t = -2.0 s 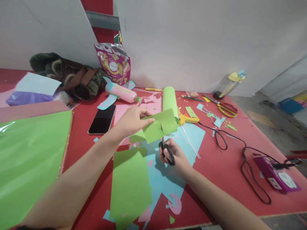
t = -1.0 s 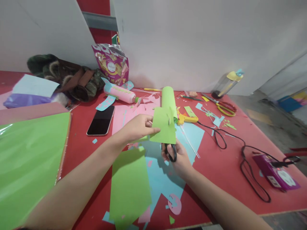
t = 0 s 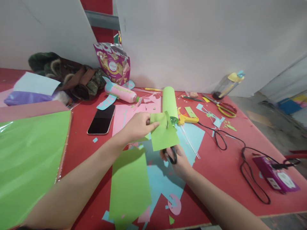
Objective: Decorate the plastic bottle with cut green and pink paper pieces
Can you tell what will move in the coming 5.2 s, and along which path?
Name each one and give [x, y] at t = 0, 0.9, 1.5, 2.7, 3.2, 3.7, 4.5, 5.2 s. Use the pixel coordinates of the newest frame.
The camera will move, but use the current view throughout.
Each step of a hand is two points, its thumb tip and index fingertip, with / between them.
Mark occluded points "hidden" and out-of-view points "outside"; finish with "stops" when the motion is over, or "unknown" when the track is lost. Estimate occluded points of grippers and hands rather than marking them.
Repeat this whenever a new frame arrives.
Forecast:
black-handled scissors: [171, 152] [170, 153] [169, 153] [170, 156] [172, 156] [168, 132] [172, 141] [171, 141]
square piece of green paper: [164, 132] [164, 131] [162, 131] hidden [167, 139] [162, 140] [145, 152] [145, 152]
right hand: [166, 146]/[165, 148] [163, 147]/[167, 154] [162, 146]/[167, 150] [166, 151]/[166, 144] [168, 148]/[167, 143] [164, 148]/[169, 144] [167, 139]/[174, 142] [166, 141]/[173, 143]

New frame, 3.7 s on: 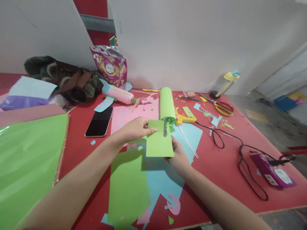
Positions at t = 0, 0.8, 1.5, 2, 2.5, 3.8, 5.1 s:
black-handled scissors: [166, 132] [169, 141] [169, 141] [169, 141] [176, 137] [171, 141] [168, 144]
square piece of green paper: [159, 140] [141, 148] stops
small green paper cutout: hidden [157, 132] hidden hidden [163, 136] [165, 129] [159, 127]
left hand: [158, 131]/[151, 133] [141, 134]/[143, 133] [156, 136]/[157, 137] [153, 133]/[154, 135] [160, 136]/[160, 131] [163, 127]/[162, 130] [163, 126]/[161, 132]
right hand: [162, 148]/[167, 144] [164, 140]/[171, 142] [164, 141]/[170, 143] [164, 141]/[171, 142] [167, 140]/[178, 139] [167, 142]/[172, 142] [164, 146]/[167, 145]

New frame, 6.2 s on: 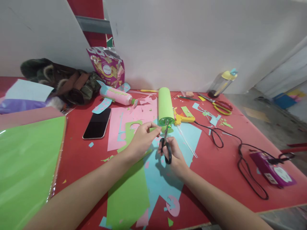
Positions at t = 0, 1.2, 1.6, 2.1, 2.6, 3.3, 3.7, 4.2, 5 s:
black-handled scissors: [166, 144] [163, 148] [161, 149] [161, 149] [161, 149] [162, 151] [163, 149] [171, 142] [173, 141]
small green paper cutout: [155, 129] [154, 122] [154, 121] [153, 122] [153, 122] [153, 122] [157, 127] [158, 132] [161, 144]
left hand: [160, 128]/[159, 133] [157, 121]/[153, 125] [158, 121]/[151, 124] [155, 118]/[151, 120] [155, 118]/[151, 120] [155, 117]/[150, 120] [159, 122]/[155, 126] [161, 128]/[156, 129] [142, 146]/[146, 142]
right hand: [164, 145]/[165, 146] [160, 148]/[165, 149] [158, 150]/[165, 150] [157, 151]/[164, 150] [156, 151]/[164, 150] [162, 153]/[163, 149] [164, 151]/[163, 148] [162, 146]/[171, 143] [163, 144]/[174, 141]

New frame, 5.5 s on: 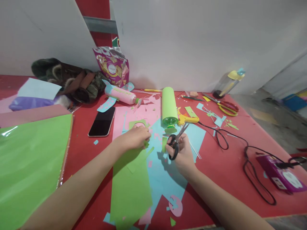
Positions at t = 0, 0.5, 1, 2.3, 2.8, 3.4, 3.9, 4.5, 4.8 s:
black-handled scissors: [176, 141] [175, 142] [173, 142] [179, 139] [193, 131] [186, 134] [185, 135] [178, 138] [176, 139]
square piece of green paper: [142, 151] [154, 149] [164, 155] [163, 132] [172, 130] [172, 128] [172, 130] [168, 132] [168, 132]
left hand: [143, 145]/[145, 143] [150, 133]/[156, 131] [157, 140]/[162, 142] [151, 120]/[150, 121] [158, 133]/[157, 133] [165, 135]/[163, 138] [168, 141]/[167, 143] [169, 139]/[164, 142] [167, 139]/[164, 142]
right hand: [166, 145]/[177, 142] [165, 145]/[176, 142] [165, 148]/[174, 143] [170, 140]/[181, 138] [181, 132]/[192, 131] [175, 137]/[186, 136] [174, 138]/[186, 137] [169, 142]/[181, 137] [167, 143]/[179, 137]

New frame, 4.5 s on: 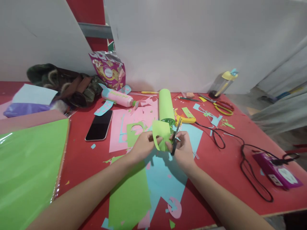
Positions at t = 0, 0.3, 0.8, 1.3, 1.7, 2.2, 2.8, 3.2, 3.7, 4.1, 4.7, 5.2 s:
square piece of green paper: [162, 134] [162, 134] [162, 134] [159, 132] [160, 132] [160, 131] [159, 131] [161, 131] [159, 132] [157, 130] [157, 131] [162, 130]
left hand: [166, 140]/[161, 143] [164, 140]/[161, 144] [165, 142]/[163, 144] [164, 139]/[159, 143] [162, 138]/[156, 142] [164, 137]/[160, 141] [162, 136]/[160, 136] [153, 126]/[156, 128] [163, 141]/[159, 142] [162, 138]/[157, 142] [162, 140]/[160, 140] [160, 137]/[151, 123]

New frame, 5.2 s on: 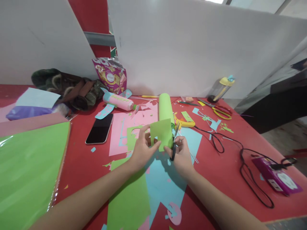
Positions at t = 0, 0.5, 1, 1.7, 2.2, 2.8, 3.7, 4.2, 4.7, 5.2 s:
black-handled scissors: [174, 144] [175, 145] [170, 146] [161, 155] stops
square piece of green paper: [162, 134] [162, 132] [150, 122] [151, 119] [151, 119] [150, 119] [151, 119] [151, 118] [150, 118] [152, 120]
left hand: [160, 141]/[151, 127] [162, 144]/[165, 144] [153, 135]/[154, 133] [151, 132]/[154, 125] [152, 133]/[155, 127] [152, 133]/[154, 127] [152, 133]/[155, 126] [152, 133]/[154, 124] stops
right hand: [165, 147]/[177, 142] [164, 147]/[177, 143] [161, 149]/[172, 144] [162, 159]/[162, 154] [163, 158]/[162, 153] [164, 158]/[163, 153] [163, 157]/[163, 153] [162, 155]/[164, 153] [158, 157]/[164, 154] [160, 155]/[164, 152]

